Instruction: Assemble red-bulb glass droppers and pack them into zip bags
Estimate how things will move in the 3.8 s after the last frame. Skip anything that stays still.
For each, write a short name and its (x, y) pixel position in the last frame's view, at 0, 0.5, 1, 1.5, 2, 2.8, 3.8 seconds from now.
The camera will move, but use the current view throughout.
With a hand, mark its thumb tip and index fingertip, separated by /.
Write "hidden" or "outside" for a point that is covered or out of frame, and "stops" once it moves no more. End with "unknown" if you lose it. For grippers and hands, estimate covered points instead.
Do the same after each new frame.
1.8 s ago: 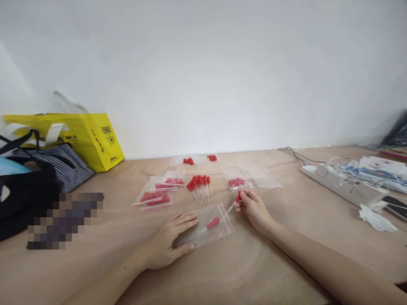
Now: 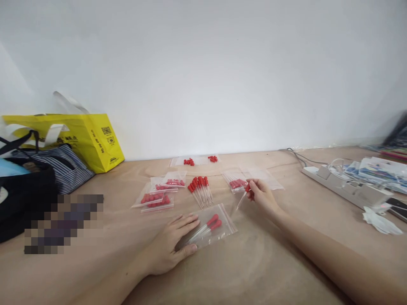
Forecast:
red-bulb glass dropper: (243, 197) (235, 207) (214, 232) (207, 232) stops
red-bulb glass dropper: hidden hidden hidden hidden (210, 189) (231, 214) (211, 231)
right hand: (247, 179)/(247, 182) (243, 190)/(244, 193) (225, 226)/(224, 225) (220, 196)/(222, 196) (209, 176)/(210, 179) (241, 196)/(244, 201) (224, 226)/(223, 225)

